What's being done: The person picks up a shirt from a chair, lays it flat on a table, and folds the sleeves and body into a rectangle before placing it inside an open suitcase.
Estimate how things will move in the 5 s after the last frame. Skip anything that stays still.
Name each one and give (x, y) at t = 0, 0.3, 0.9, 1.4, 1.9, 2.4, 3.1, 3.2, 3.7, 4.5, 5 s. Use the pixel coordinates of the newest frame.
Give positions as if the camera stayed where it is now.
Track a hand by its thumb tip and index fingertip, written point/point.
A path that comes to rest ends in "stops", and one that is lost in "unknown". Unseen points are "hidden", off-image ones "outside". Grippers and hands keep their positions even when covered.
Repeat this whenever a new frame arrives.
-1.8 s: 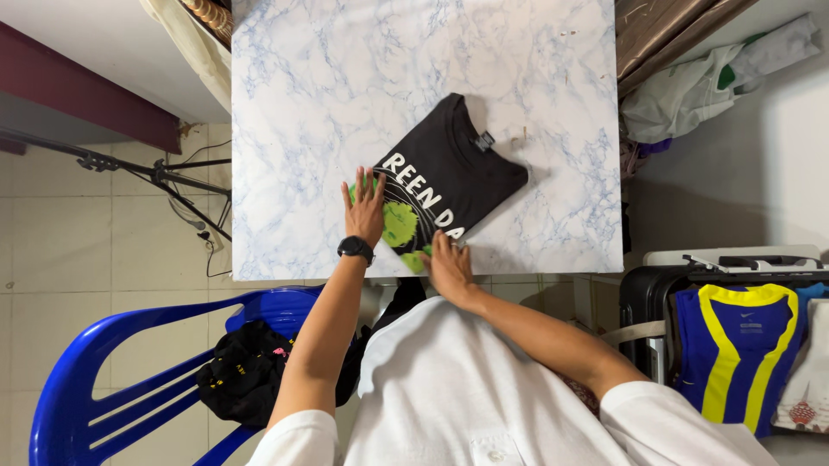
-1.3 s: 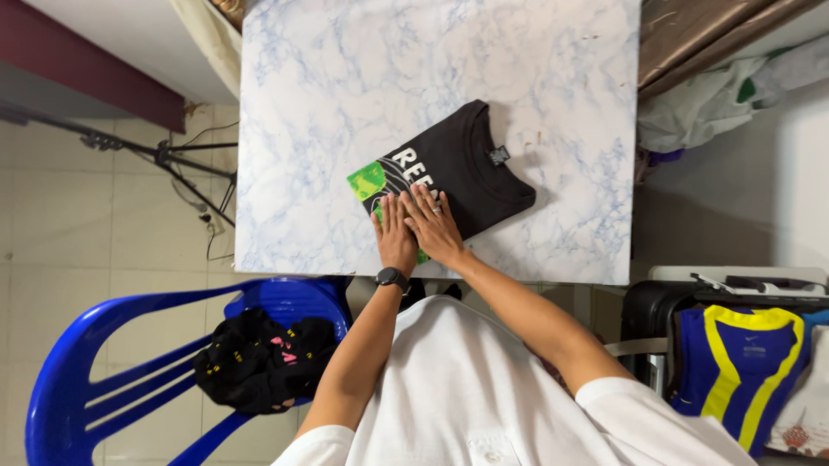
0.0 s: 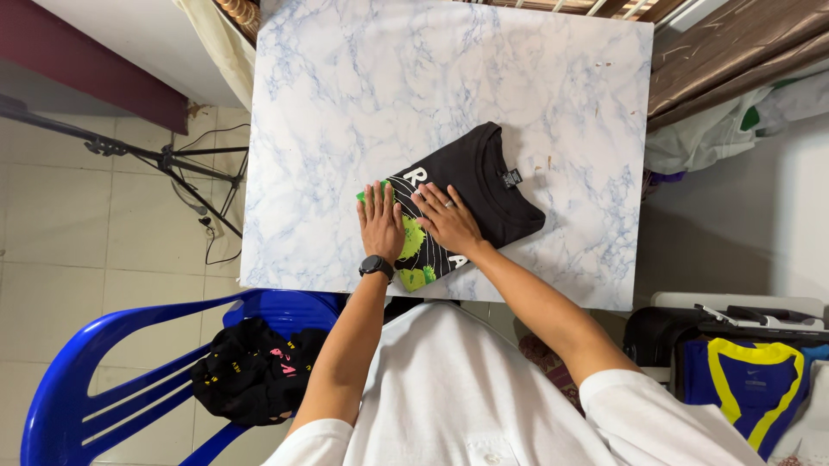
right hand: (418, 222)/(414, 195) (440, 189)/(442, 163) (408, 202)/(403, 178) (445, 147)/(454, 122) (442, 180)/(438, 156) (405, 200)/(398, 174) (442, 151)/(450, 125) (413, 187)/(413, 162) (440, 175)/(445, 147) (479, 215)/(484, 191) (490, 215)/(497, 211)

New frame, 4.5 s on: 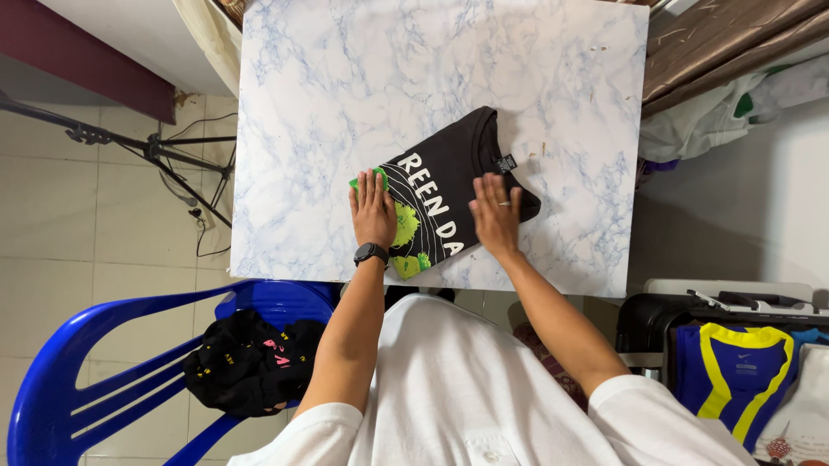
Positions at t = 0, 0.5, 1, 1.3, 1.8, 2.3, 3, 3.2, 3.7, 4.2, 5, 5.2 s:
black Green Day t-shirt: (444, 192) (444, 192) (445, 193) (445, 193) (446, 199) (448, 213) stops
left hand: (387, 194)/(379, 171) (385, 193)/(379, 171) (387, 193)/(380, 171) (387, 194)/(379, 170) (388, 212)/(375, 192) (396, 255)/(386, 249) (439, 230)/(440, 203) (440, 229)/(440, 202) (438, 228)/(439, 203) (440, 183)/(434, 181) (397, 147)/(388, 127) (408, 151)/(400, 156)
right hand: (473, 203)/(478, 179) (485, 203)/(491, 199) (511, 190)/(509, 195) (458, 230)/(455, 210) (495, 217)/(500, 201) (511, 217)/(524, 199) (489, 196)/(497, 181) (480, 181)/(485, 170) (505, 158)/(504, 162) (478, 172)/(485, 176) (508, 172)/(545, 159) (492, 184)/(523, 174)

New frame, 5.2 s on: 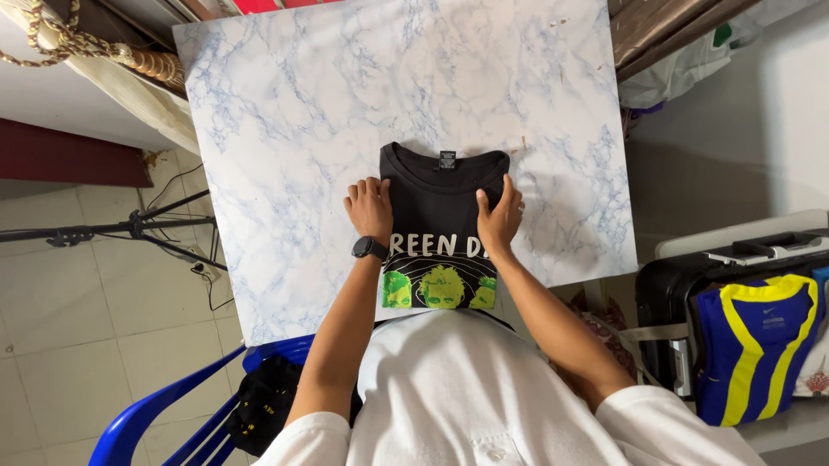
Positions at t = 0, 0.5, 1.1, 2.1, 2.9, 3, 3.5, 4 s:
black Green Day t-shirt: (442, 230) (438, 230) (442, 210) (475, 231) (656, 269) (669, 285) (672, 303) (797, 361)
left hand: (386, 180)/(379, 185) (402, 211)/(378, 216) (426, 214)/(394, 199) (475, 247)/(461, 234) (649, 315)/(636, 279) (656, 314)/(636, 282) (650, 299)/(632, 271) (790, 326)/(784, 294)
right hand: (478, 191)/(507, 172) (469, 214)/(495, 204) (470, 205)/(493, 185) (479, 242)/(480, 251) (668, 305)/(655, 298) (707, 313)/(699, 299) (706, 361)/(707, 349) outside

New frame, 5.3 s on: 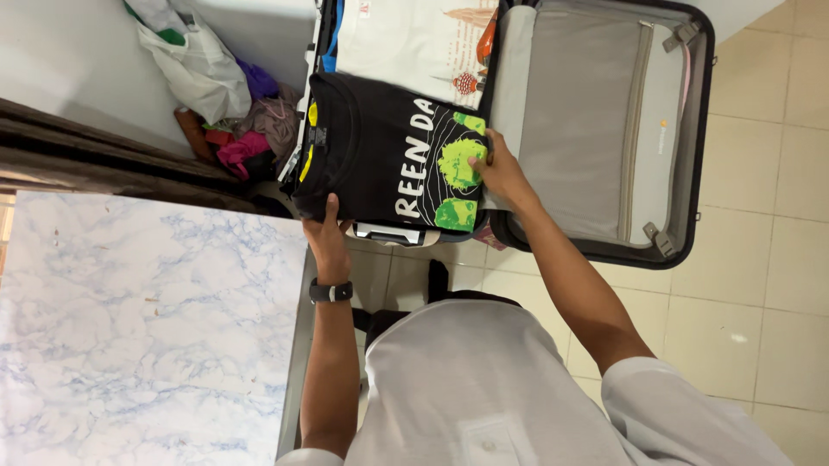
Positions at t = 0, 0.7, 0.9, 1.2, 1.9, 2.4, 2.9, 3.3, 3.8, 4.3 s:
left hand: (335, 194)/(323, 185) (334, 197)/(319, 190) (329, 199)/(311, 194) (355, 155)/(335, 136) (385, 116)/(366, 92) (348, 106)/(332, 94) (333, 110)/(337, 106) (332, 157)/(320, 147) (293, 170)/(298, 159) (376, 150)/(355, 122)
right hand: (470, 156)/(487, 130) (471, 158)/(484, 128) (465, 163)/(478, 135) (433, 140)/(445, 114) (417, 148)/(429, 124) stops

